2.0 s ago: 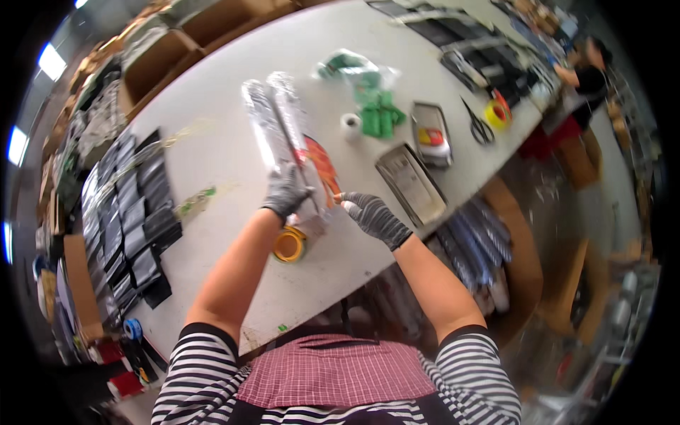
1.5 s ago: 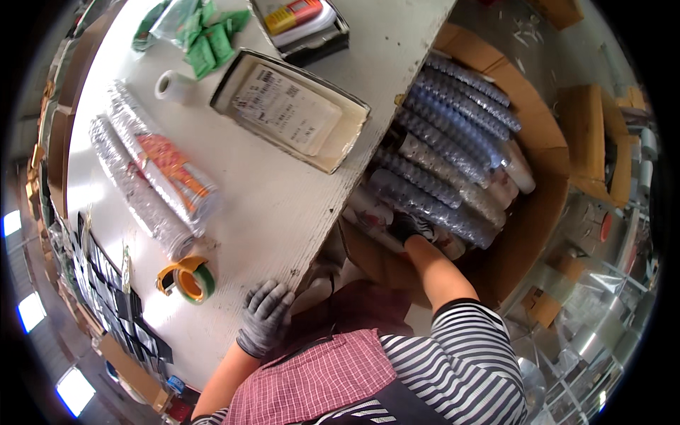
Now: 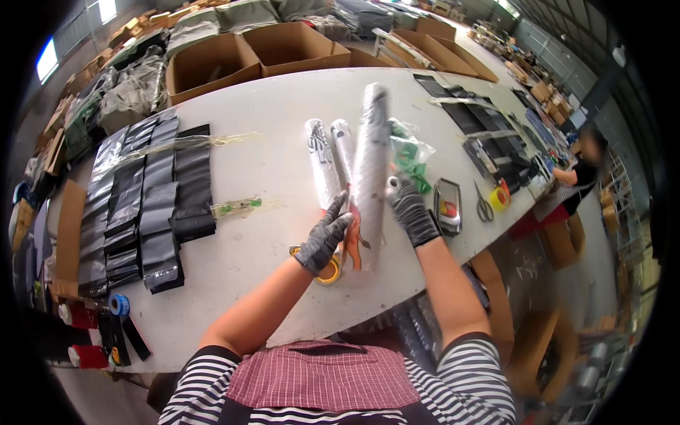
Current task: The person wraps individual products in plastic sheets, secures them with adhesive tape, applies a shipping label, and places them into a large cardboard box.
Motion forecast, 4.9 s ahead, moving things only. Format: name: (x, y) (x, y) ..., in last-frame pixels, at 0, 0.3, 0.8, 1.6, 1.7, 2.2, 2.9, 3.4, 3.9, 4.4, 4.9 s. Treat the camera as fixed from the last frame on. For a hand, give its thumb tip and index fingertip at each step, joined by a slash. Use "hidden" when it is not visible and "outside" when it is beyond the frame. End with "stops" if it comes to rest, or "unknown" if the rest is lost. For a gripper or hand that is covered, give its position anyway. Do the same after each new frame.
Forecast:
plastic-wrapped animal-print roll: (325, 183) (312, 185) (310, 184) (297, 174) (302, 175) (284, 184) (284, 184) (278, 216) (287, 223) (287, 236) (288, 238)
plastic-wrapped animal-print roll: (370, 175) (335, 176) stops
long gray plastic mailer bag: hidden hidden hidden hidden hidden (154, 198) (152, 202) (151, 206) (153, 201) (143, 189) (150, 192)
orange tape dispenser: (324, 268) (324, 268) (324, 268) (324, 268) (324, 268) (311, 271) (383, 290) stops
left hand: (348, 214)/(349, 202) (327, 261)/(328, 253) (187, 211)/(180, 201) (156, 210)/(157, 201) (157, 212)/(159, 204) (170, 266)/(168, 259) (171, 285)/(171, 277) (169, 275)/(168, 270) (165, 264)/(165, 260) (139, 232)/(138, 233) (168, 255)/(167, 259)
right hand: (387, 190)/(390, 169) (337, 221)/(356, 194) (309, 240)/(309, 216) (320, 228)/(328, 197) (327, 230)/(337, 199) (322, 277)/(312, 257) (330, 215)/(336, 198) (301, 246)/(325, 221) (308, 245)/(328, 216) (296, 250)/(320, 221) (303, 253)/(326, 225)

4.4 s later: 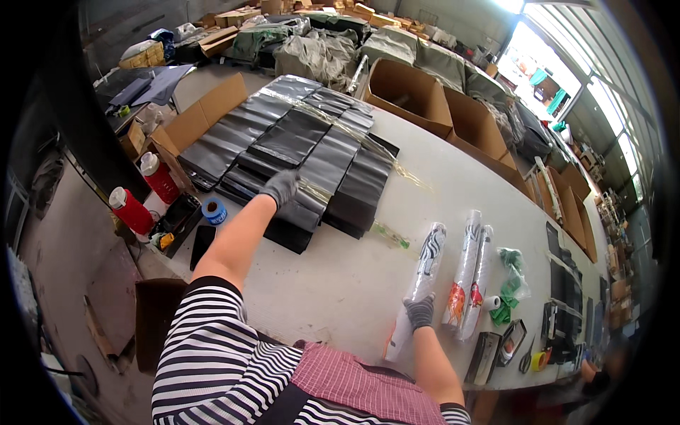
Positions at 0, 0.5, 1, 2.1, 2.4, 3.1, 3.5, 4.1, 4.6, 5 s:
plastic-wrapped animal-print roll: (421, 289) (421, 291) (417, 290) (433, 303) (457, 319) (411, 352) (413, 355) (422, 333) (394, 317) hidden
long gray plastic mailer bag: (331, 154) (331, 160) (325, 166) (413, 99) (457, 138) (402, 236) (408, 239) (446, 231) (426, 218) (403, 275)
left hand: (298, 181)/(295, 180) (303, 219)/(296, 220) (283, 239)/(291, 232) (341, 11)/outside (398, 191)/(409, 184) (379, 288)/(380, 292) (395, 294)/(394, 292) (384, 288)/(386, 285) (384, 271)/(384, 268) (360, 345)/(365, 342)
right hand: (406, 300)/(437, 293) (409, 306)/(439, 299) (410, 306)/(439, 299) (420, 307)/(432, 305) (429, 334)/(455, 318) (386, 387)/(407, 368) (390, 390)/(410, 370) (399, 346)/(420, 332) (413, 276)/(414, 279) (388, 363)/(388, 362)

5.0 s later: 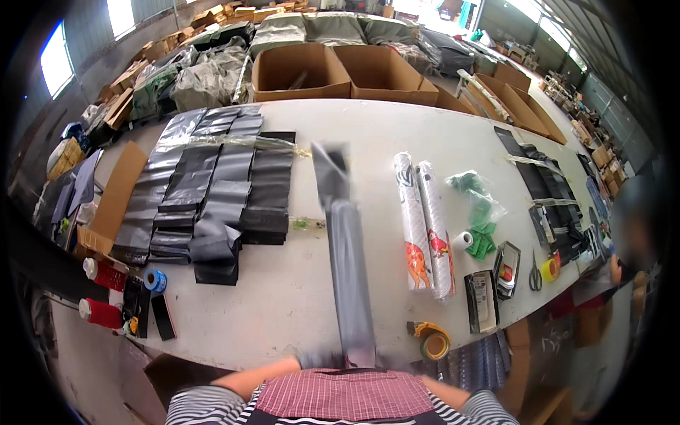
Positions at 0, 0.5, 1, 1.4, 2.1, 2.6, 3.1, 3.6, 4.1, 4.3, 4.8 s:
long gray plastic mailer bag: (346, 255) (359, 240) (347, 251) (342, 246) (329, 244) stops
left hand: (337, 342)/(342, 336) (340, 341)/(340, 339) (321, 351)/(318, 346) (318, 349)/(315, 345) (308, 354)/(304, 352) (309, 354)/(303, 352) (316, 354)/(310, 352) (310, 353)/(304, 351) (316, 352)/(310, 351) (309, 353)/(305, 351) (309, 352)/(304, 350)
right hand: (373, 348)/(374, 346) (366, 342)/(366, 342) (461, 269)/(462, 266) (467, 242)/(470, 245) (493, 267)/(494, 269) (500, 256)/(499, 253) (499, 267)/(500, 260) (494, 260)/(493, 261) (495, 259)/(496, 251) (493, 257)/(493, 254) (498, 260)/(499, 255)

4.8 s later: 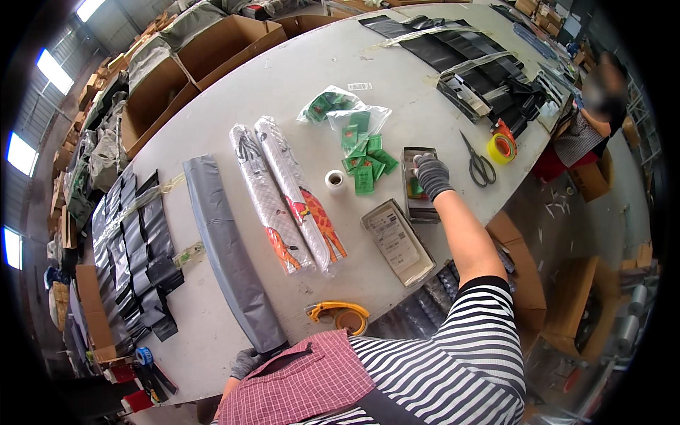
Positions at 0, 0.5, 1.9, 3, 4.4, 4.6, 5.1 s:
long gray plastic mailer bag: (226, 253) (229, 259) (231, 265) (221, 252) (231, 263) (235, 259) (229, 268)
small green packet: (415, 187) (393, 235) (284, 350) hidden hidden hidden hidden
left hand: (263, 355)/(262, 353) (240, 341)/(239, 339) (262, 348)/(261, 345) (253, 349)/(252, 347) (268, 339)/(275, 341) (267, 341)/(274, 342) (264, 339)/(272, 325)
right hand: (417, 170)/(417, 164) (389, 214)/(387, 210) (290, 355)/(290, 354) (261, 298)/(264, 299) (280, 363)/(280, 358) (308, 366)/(307, 359) (326, 340)/(308, 329)

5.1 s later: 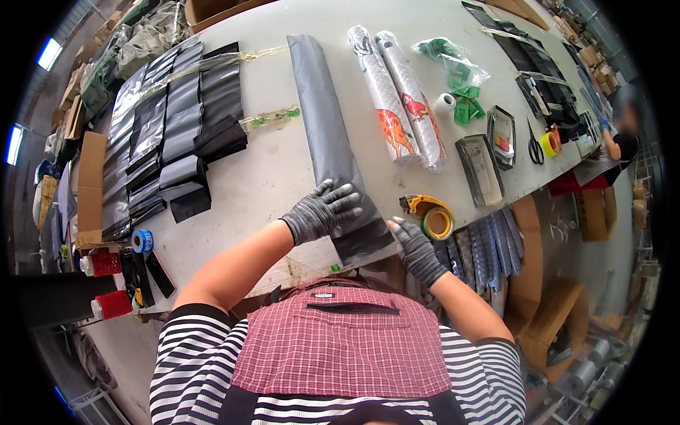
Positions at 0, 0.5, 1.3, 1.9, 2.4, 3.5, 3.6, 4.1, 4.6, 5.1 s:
long gray plastic mailer bag: (327, 138) (317, 124) (314, 124) (319, 136) stops
white shipping label: (480, 170) (480, 170) (480, 170) (473, 169) (455, 181) (395, 182) (397, 182) (430, 201) (332, 105) (328, 106)
label backing paper: hidden hidden hidden hidden hidden hidden hidden hidden (512, 222) (486, 277)
left hand: (336, 228)/(357, 211) (316, 219)/(321, 206) (344, 177)/(321, 141) (334, 207)/(304, 173) (411, 219)/(405, 198) (390, 212)/(387, 201) (389, 208)/(382, 195) (401, 220)/(397, 213) (317, 117)/(317, 114) (309, 129)/(315, 116)
right hand: (403, 243)/(393, 224) (365, 202)/(363, 199) (376, 194)/(376, 190) (469, 186)/(473, 182) (447, 200)/(446, 198) (420, 228)/(413, 226) (420, 226)/(414, 225) (411, 224)/(409, 219) (504, 225)/(507, 225) (479, 277)/(491, 269)

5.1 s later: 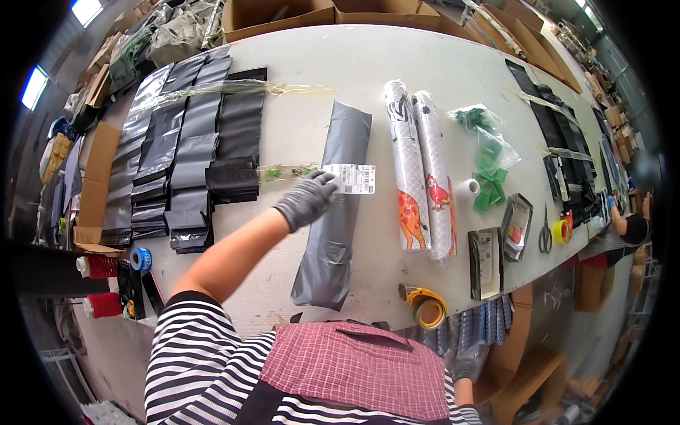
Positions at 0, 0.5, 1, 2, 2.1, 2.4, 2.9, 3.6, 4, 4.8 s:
long gray plastic mailer bag: (336, 206) (328, 212) (309, 236) (302, 251) (302, 251) (303, 246) (298, 238) (272, 222) (279, 220) (273, 228)
orange tape dispenser: (425, 305) (425, 305) (418, 302) (339, 330) (340, 332) (327, 324) (314, 306) (337, 316) (295, 292) (378, 277)
white shipping label: (350, 178) (335, 183) (315, 232) (303, 238) (304, 238) (299, 238) (290, 232) (284, 222) (280, 215) (264, 202)
label backing paper: (467, 351) (477, 320) hidden hidden hidden hidden hidden hidden hidden hidden
left hand: (326, 196)/(334, 182) (349, 198)/(341, 155) (315, 267)/(303, 234) (263, 274)/(245, 262) (259, 273)/(237, 260) (299, 307)/(287, 263) (304, 311)/(280, 276) (266, 290)/(242, 249) (277, 293)/(279, 269) (278, 263)/(287, 247)
right hand: (461, 349)/(475, 344) (467, 326)/(468, 331) (421, 302)/(423, 291) (356, 331)/(367, 310) (354, 331)/(366, 310) (344, 326)/(353, 303) (334, 311)/(330, 279) (352, 322)/(353, 291) (314, 289)/(314, 273) (320, 313)/(315, 298)

